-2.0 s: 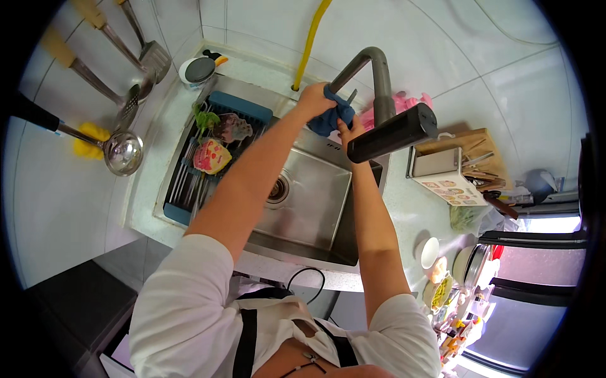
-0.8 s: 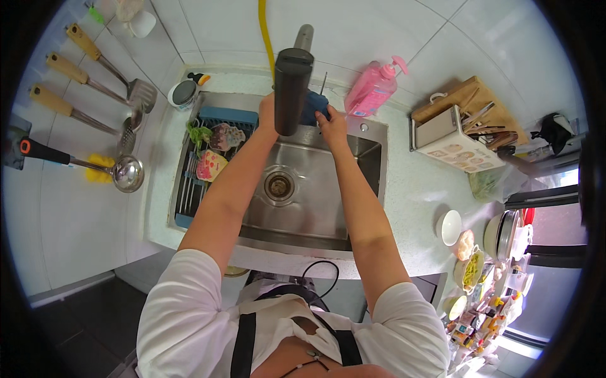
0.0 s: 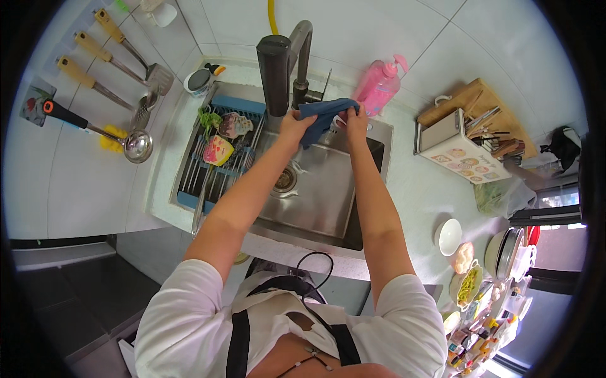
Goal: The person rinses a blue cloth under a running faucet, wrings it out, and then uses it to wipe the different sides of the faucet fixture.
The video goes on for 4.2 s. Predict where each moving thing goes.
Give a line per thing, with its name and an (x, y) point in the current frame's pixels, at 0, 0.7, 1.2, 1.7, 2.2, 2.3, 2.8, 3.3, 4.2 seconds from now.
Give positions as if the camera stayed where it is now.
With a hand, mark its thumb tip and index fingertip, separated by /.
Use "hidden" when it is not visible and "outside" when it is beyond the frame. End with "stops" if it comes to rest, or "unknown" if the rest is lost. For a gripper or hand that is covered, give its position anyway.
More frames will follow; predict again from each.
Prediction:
blue cloth: (324, 116) (317, 95) (317, 124) (320, 133) (334, 96) (333, 97) (315, 132) (317, 121) (407, 143)
left hand: (315, 115)/(305, 112) (309, 108)/(305, 103) (310, 117)/(307, 110) (302, 117)/(302, 112) (320, 100)/(325, 82) (317, 105)/(321, 86) (303, 139)/(312, 125) (294, 119)/(297, 115) (374, 136)/(375, 125)
right hand: (349, 105)/(349, 102) (324, 80)/(334, 71) (325, 86)/(333, 85) (336, 127)/(332, 127) (345, 90)/(331, 87) (341, 91)/(327, 89) (326, 121)/(317, 122) (337, 106)/(328, 108) (411, 178)/(414, 171)

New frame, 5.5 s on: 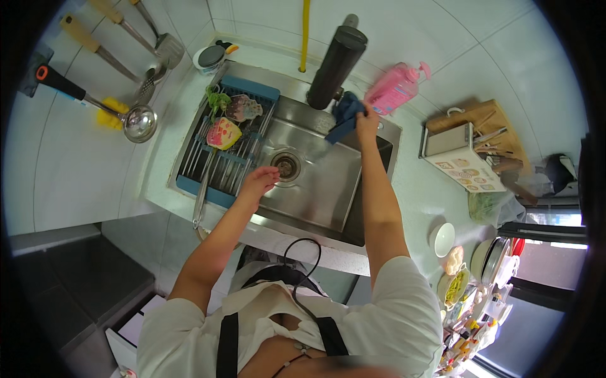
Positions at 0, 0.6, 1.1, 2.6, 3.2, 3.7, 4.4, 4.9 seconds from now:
blue cloth: (346, 115) (312, 139) (264, 80) (363, 136) (320, 172) (338, 216) (358, 111) (294, 168)
left hand: (272, 175)/(276, 170) (259, 168)/(264, 162) (224, 156)/(228, 151) (218, 189)/(218, 185) (204, 189)/(205, 185) (205, 228)/(205, 224) (213, 198)/(215, 193) (238, 186)/(241, 181)
right hand: (355, 110)/(358, 102) (324, 141)/(323, 131) (277, 81)/(271, 66) (372, 131)/(379, 120) (338, 168)/(330, 153) (355, 212)/(353, 201) (370, 121)/(377, 110) (320, 160)/(309, 151)

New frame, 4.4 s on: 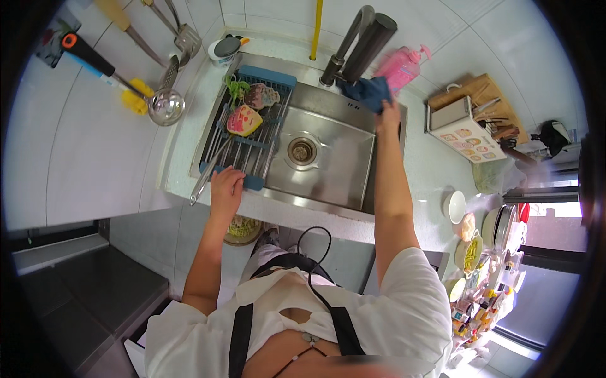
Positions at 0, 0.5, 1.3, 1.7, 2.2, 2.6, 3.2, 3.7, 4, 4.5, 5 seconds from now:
blue cloth: (367, 93) (314, 148) (406, 206) (359, 195) (341, 188) (360, 180) (352, 177) (355, 175) (357, 166) (348, 169) (369, 165)
left hand: (241, 181)/(242, 176) (265, 166)/(268, 161) (331, 217)/(330, 211) (311, 210)/(311, 204) (309, 174)/(315, 175) (340, 154)/(354, 160) (351, 155)/(359, 165) (358, 147)/(363, 156) (363, 137)/(357, 149) (369, 146)/(360, 146) (375, 146)/(366, 146)
right hand: (379, 101)/(383, 91) (338, 138)/(327, 131) (407, 227)/(411, 217) (349, 216)/(346, 201) (348, 196)/(342, 196) (377, 185)/(382, 169) (357, 184)/(372, 175) (361, 184)/(372, 173) (373, 159)/(366, 158) (357, 154)/(350, 152) (391, 158)/(376, 154)

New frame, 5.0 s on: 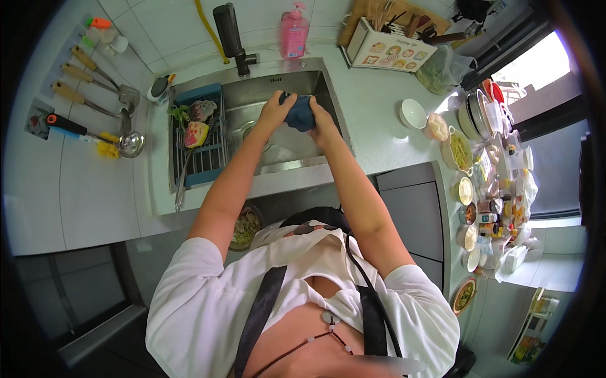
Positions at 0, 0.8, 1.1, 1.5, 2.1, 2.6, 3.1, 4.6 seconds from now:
left hand: (293, 95)/(289, 100) (280, 94)/(283, 97) (280, 104)/(296, 109) (296, 105)/(302, 100) (302, 128)/(304, 118) (312, 134)/(312, 122) (297, 125)/(295, 113) (302, 107)/(292, 93)
right hand: (313, 97)/(302, 102) (321, 113)/(319, 99) (311, 121)/(302, 106) (317, 106)/(318, 92) (320, 114)/(319, 90) (300, 104)/(307, 104) (304, 103)/(305, 108) (330, 112)/(329, 109)

